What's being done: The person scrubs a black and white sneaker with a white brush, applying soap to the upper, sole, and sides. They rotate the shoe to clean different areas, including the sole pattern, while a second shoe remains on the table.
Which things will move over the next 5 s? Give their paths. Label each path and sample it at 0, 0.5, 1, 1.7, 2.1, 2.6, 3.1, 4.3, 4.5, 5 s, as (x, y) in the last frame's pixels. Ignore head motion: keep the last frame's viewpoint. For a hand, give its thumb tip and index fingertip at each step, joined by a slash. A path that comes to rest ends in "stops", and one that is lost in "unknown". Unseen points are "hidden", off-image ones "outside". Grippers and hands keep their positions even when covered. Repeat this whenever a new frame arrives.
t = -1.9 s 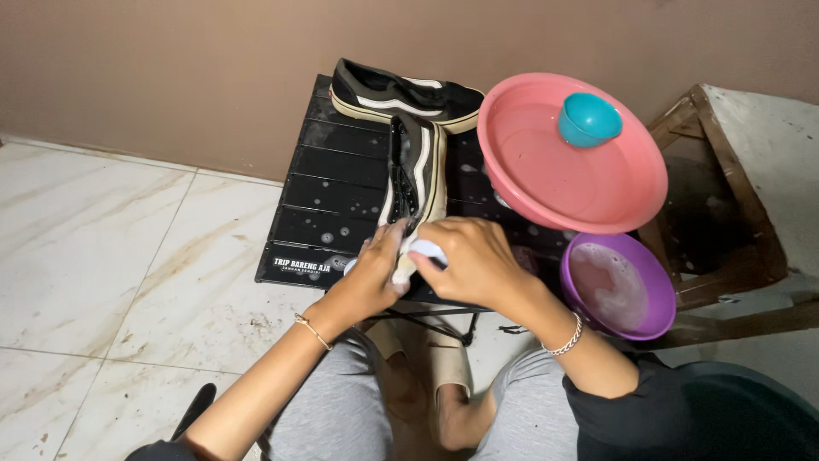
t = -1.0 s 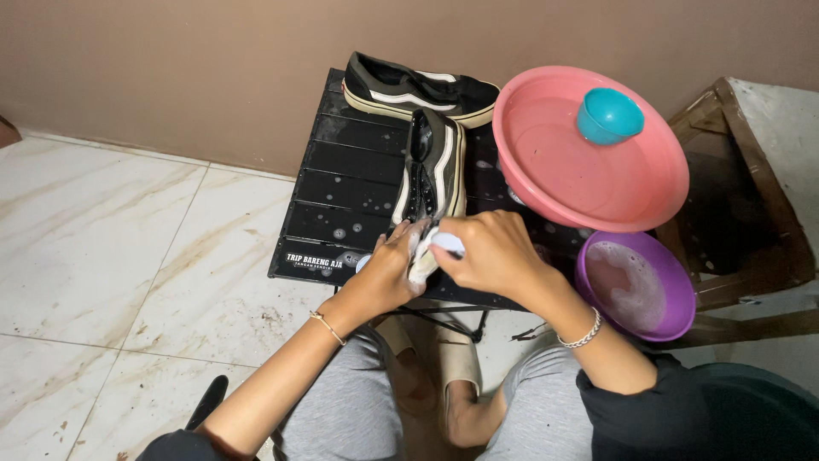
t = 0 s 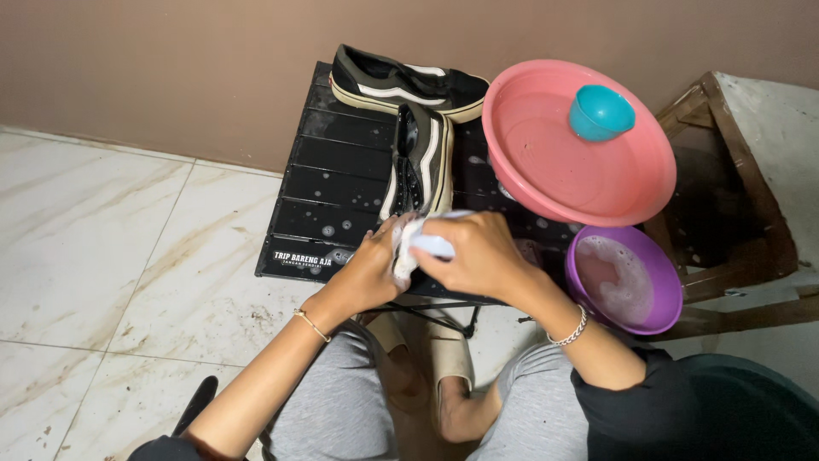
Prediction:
black and white sneaker: (418, 187) (415, 189) (415, 186) (421, 192) (422, 192) (424, 197) (415, 192) (432, 203) (432, 201) (434, 209)
white scrub brush: (431, 245) (439, 236) (421, 262) (444, 224) (442, 223) (452, 220) (441, 218) (432, 261) (437, 239) (458, 225)
left hand: (409, 276)/(414, 210) (403, 271)/(407, 209) (400, 275)/(409, 210) (387, 281)/(407, 217) (389, 285)/(411, 221) (381, 289)/(411, 229) (395, 260)/(391, 212) (398, 278)/(407, 237) (397, 276)/(405, 237) (397, 285)/(413, 241)
right hand: (414, 250)/(432, 250) (423, 238)/(448, 240) (404, 270)/(420, 266) (429, 227)/(445, 227) (427, 226)/(442, 229) (436, 224)/(450, 227) (426, 217)/(448, 225) (416, 271)/(434, 266) (420, 241)/(440, 241) (443, 230)/(464, 233)

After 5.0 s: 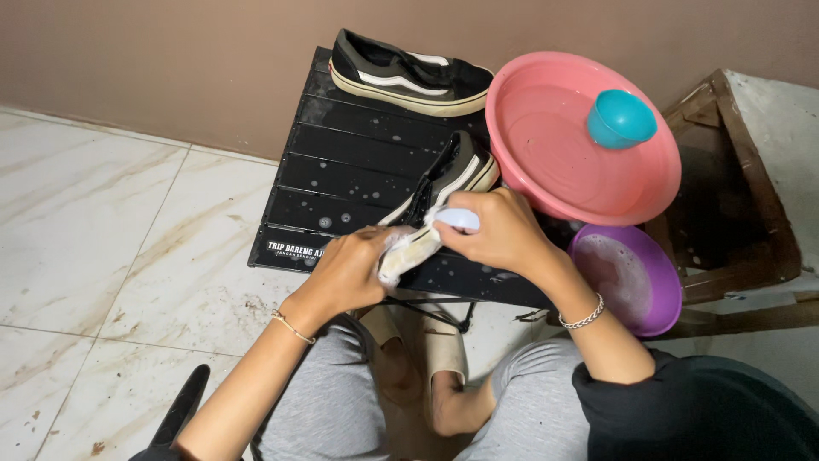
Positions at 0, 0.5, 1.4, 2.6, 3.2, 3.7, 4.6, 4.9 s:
white scrub brush: (457, 219) (438, 236) (431, 236) (448, 218) (452, 217) (456, 209) (420, 246) (444, 213)
left hand: (393, 279)/(410, 234) (388, 273)/(404, 234) (389, 269)/(401, 236) (390, 266)/(406, 225) (393, 266)/(403, 228) (391, 261)/(403, 226) stops
right hand: (441, 224)/(463, 227) (421, 243)/(439, 244) (414, 237)/(431, 244) (431, 222)/(450, 227) (431, 225)/(452, 229) (438, 211)/(462, 217) (404, 249)/(421, 255) (427, 220)/(450, 222)

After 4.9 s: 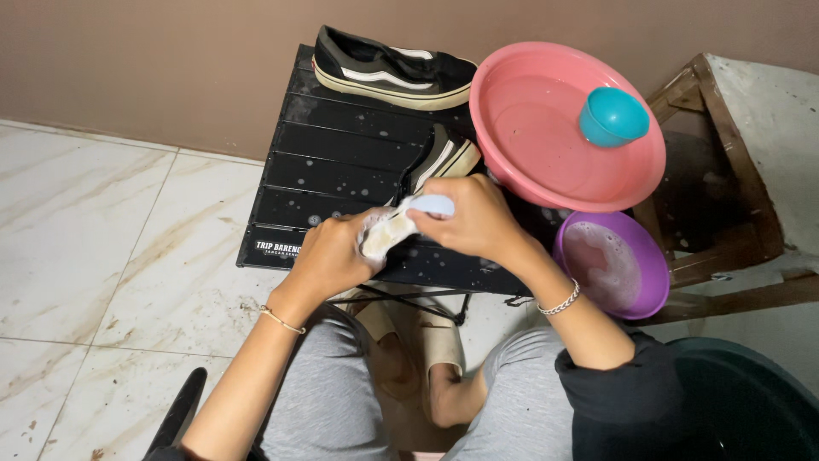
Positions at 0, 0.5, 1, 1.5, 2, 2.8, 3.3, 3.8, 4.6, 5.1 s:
black and white sneaker: (409, 199) (409, 201) (406, 203) (411, 198) (417, 195) (413, 194) (412, 196) (405, 207) (390, 201) (392, 211)
white scrub brush: (430, 206) (440, 208) (435, 203) (426, 207) (388, 237) (419, 206) (426, 205) (450, 186) (433, 204) (454, 187)
left hand: (379, 254)/(392, 219) (381, 257)/(394, 218) (381, 255)/(390, 214) (381, 258)/(391, 227) (379, 259)/(382, 229) (377, 263)/(386, 231) (380, 259)/(388, 218) (364, 257)/(376, 217) (392, 226)/(375, 192) (392, 235)/(377, 204)
right hand: (413, 214)/(436, 215) (416, 215)/(439, 218) (415, 209)/(437, 213) (409, 213)/(436, 218) (376, 242)/(396, 237) (404, 212)/(425, 218) (409, 211)/(432, 215) (433, 187)/(457, 191) (416, 218)/(428, 211) (443, 194)/(460, 191)

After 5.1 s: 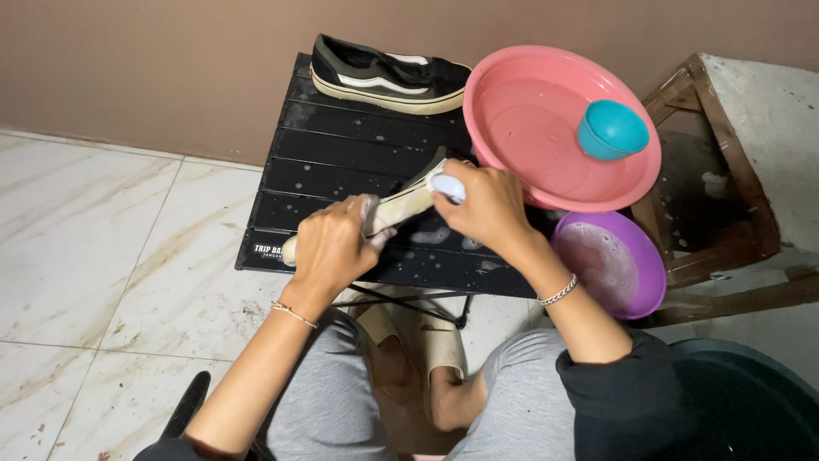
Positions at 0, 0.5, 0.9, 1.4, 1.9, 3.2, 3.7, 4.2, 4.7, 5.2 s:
white scrub brush: (447, 187) (427, 213) (442, 194) (403, 225) (432, 197) (420, 200) (423, 214) (448, 190) (451, 193) (446, 203)
right hand: (436, 194)/(452, 191) (411, 225)/(423, 218) (433, 201)/(449, 201) (390, 236)/(408, 233) (421, 206)/(439, 207) (412, 205)/(433, 209) (406, 221)/(430, 221) (439, 194)/(458, 198) (444, 200)/(460, 203) (430, 212)/(443, 210)

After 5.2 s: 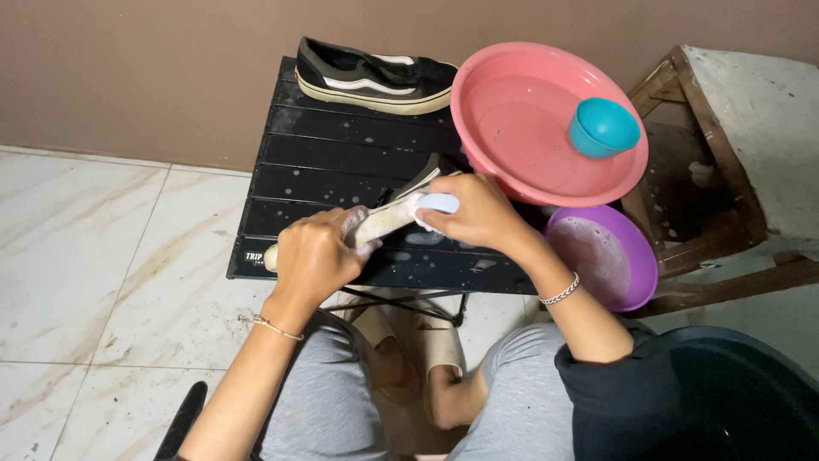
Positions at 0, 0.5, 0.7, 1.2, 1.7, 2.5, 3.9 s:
white scrub brush: (436, 204) (441, 202) (454, 189) (429, 213) (397, 216) (432, 210) (448, 188)
left hand: (371, 244)/(364, 214) (368, 243)/(362, 214) (367, 242)/(362, 213) (369, 244)/(363, 215) (367, 243)/(362, 212) (370, 243)/(363, 212) (398, 221)/(396, 195)
right hand: (420, 214)/(433, 211) (429, 211)/(439, 207) (446, 196)/(458, 194) (411, 225)/(425, 219) (384, 224)/(404, 222) (415, 219)/(428, 214) (439, 198)/(453, 195)

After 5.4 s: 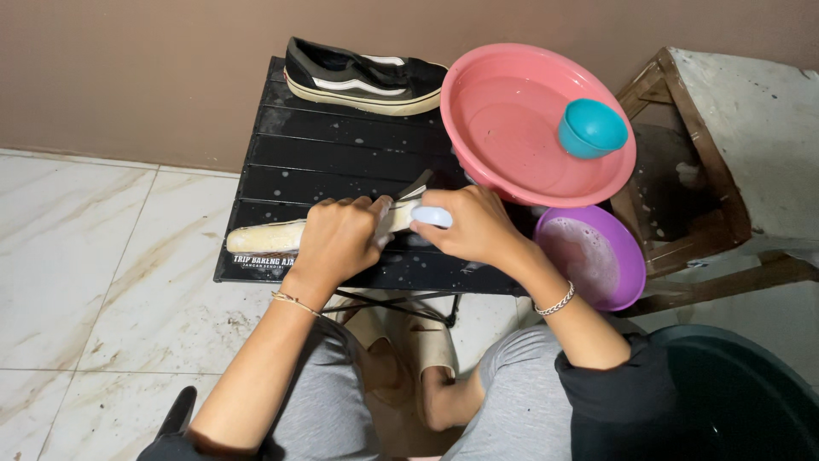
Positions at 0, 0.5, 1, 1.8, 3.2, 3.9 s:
white scrub brush: (431, 216) (429, 203) (420, 221) (456, 196) (449, 201) (405, 220)
right hand: (419, 225)/(436, 224) (421, 210)/(438, 210) (407, 232)/(424, 228) (445, 204)/(461, 206) (438, 208)/(455, 209) (399, 225)/(413, 226)

